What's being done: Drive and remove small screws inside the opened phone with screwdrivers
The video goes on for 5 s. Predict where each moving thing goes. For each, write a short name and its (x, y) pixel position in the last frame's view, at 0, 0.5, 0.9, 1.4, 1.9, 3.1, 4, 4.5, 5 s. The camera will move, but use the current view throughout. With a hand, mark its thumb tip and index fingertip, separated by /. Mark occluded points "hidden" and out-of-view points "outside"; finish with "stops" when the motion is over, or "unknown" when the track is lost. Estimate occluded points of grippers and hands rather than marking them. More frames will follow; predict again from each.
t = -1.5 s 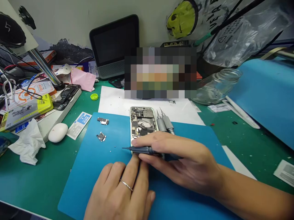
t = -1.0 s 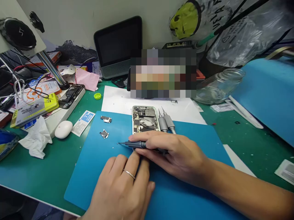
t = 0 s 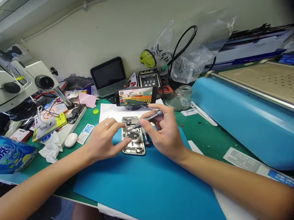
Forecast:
dark gray precision screwdriver: (147, 120) (144, 123) (145, 122) (143, 123) (143, 122) (142, 123) (135, 127) (132, 131) (136, 130)
left hand: (129, 138)/(126, 130) (129, 137)/(129, 132) (129, 136)/(128, 138) (129, 136)/(127, 138) (128, 135)/(126, 139) (127, 133)/(124, 138) (124, 135)/(122, 139) (127, 141)/(128, 131) unknown
right hand: (141, 121)/(147, 108) (142, 120)/(146, 110) (139, 120)/(145, 111) (138, 120)/(144, 111) (137, 122)/(143, 113) (135, 124)/(140, 111) (133, 133)/(134, 113) (130, 135)/(132, 120) (130, 134)/(135, 120)

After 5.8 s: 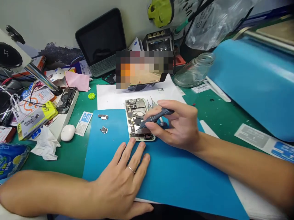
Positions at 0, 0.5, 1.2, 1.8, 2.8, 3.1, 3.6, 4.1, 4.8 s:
dark gray precision screwdriver: (154, 119) (151, 117) (147, 119) (146, 120) (140, 120) (137, 121) (133, 122) stops
left hand: (156, 210)/(149, 156) (152, 209)/(148, 156) (143, 179)/(148, 155) (143, 178)/(147, 155) (144, 175)/(149, 156) (147, 176)/(150, 156) (146, 175)/(150, 156) (150, 176)/(149, 156) (151, 178)/(148, 155)
right hand: (145, 124)/(155, 103) (144, 124)/(157, 102) (143, 124)/(150, 109) (144, 124)/(150, 111) (138, 126)/(141, 106) (135, 126)/(134, 109) (133, 128)/(130, 110) (132, 129)/(125, 113) (136, 129)/(126, 115)

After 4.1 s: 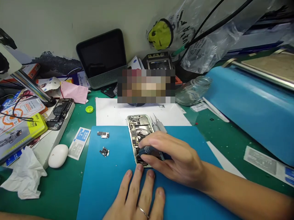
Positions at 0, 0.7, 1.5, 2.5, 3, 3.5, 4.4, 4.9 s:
dark gray precision screwdriver: (147, 150) (148, 153) (146, 155) (148, 155) (145, 157) (144, 160) (146, 161) (149, 156)
left hand: (166, 218)/(161, 187) outside/(160, 187) (157, 217)/(163, 188) outside/(161, 188) (161, 213)/(159, 185) (161, 219)/(160, 186) (158, 217)/(160, 187) (159, 216)/(160, 186)
right hand: (144, 156)/(142, 140) (150, 157)/(145, 144) (150, 157)/(144, 145) (150, 160)/(148, 149) (151, 158)/(143, 153) (149, 163)/(147, 161) (147, 163)/(148, 162) (150, 160)/(149, 155)

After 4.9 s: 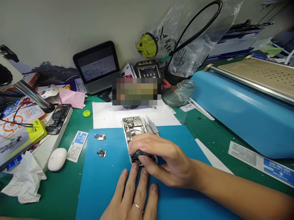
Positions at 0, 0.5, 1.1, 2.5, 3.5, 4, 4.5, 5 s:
dark gray precision screwdriver: (139, 153) (139, 154) (139, 154) (140, 152) (169, 110) (178, 131) (171, 136) (171, 133)
left hand: (155, 213)/(155, 184) (158, 219)/(156, 184) (156, 215)/(156, 184) (155, 211)/(156, 184) outside/(158, 185) outside/(157, 185) outside/(153, 178) outside/(153, 178)
right hand: (142, 157)/(136, 151) (140, 158)/(134, 151) (140, 158)/(134, 151) (140, 157)/(132, 150) (155, 116)/(162, 110) (175, 132)/(182, 138) (162, 136)/(165, 131) (162, 135)/(165, 129)

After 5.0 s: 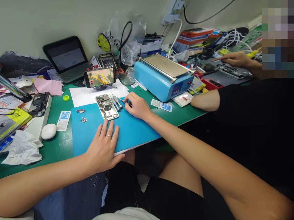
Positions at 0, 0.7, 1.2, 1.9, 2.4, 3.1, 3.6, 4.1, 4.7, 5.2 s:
silver precision screwdriver: (117, 101) (117, 101) (117, 101) (117, 101) (117, 101) (117, 101) (120, 101) (118, 100) (118, 96) (125, 89)
left hand: (124, 153)/(119, 127) (124, 152)/(119, 127) (123, 153)/(119, 127) (123, 159)/(120, 130) (118, 148)/(122, 128) (121, 145)/(122, 128) (124, 149)/(122, 129) (124, 154)/(122, 128) (127, 155)/(122, 129) (126, 156)/(122, 129)

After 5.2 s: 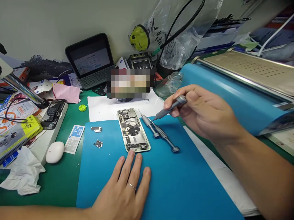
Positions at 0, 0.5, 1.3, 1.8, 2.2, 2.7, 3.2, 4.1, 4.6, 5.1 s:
silver precision screwdriver: (169, 109) (157, 116) (135, 149) (129, 154) (153, 127) (163, 124) (155, 129) (156, 128) (158, 128) (157, 131)
left hand: outside/(152, 169) (155, 217)/(152, 169) outside/(150, 170) outside/(149, 168) outside/(157, 189) (136, 152)/(136, 146) (137, 148)/(143, 148) (139, 149)/(143, 150) (138, 148)/(142, 153) (139, 150)/(142, 154)
right hand: (184, 93)/(176, 101) (160, 112)/(154, 105) (135, 155)/(138, 155) (132, 159)/(130, 162) (146, 132)/(155, 120) (161, 124)/(163, 101) (155, 128)/(154, 106) (155, 128)/(155, 108) (156, 129)/(156, 107) (155, 131)/(158, 108)

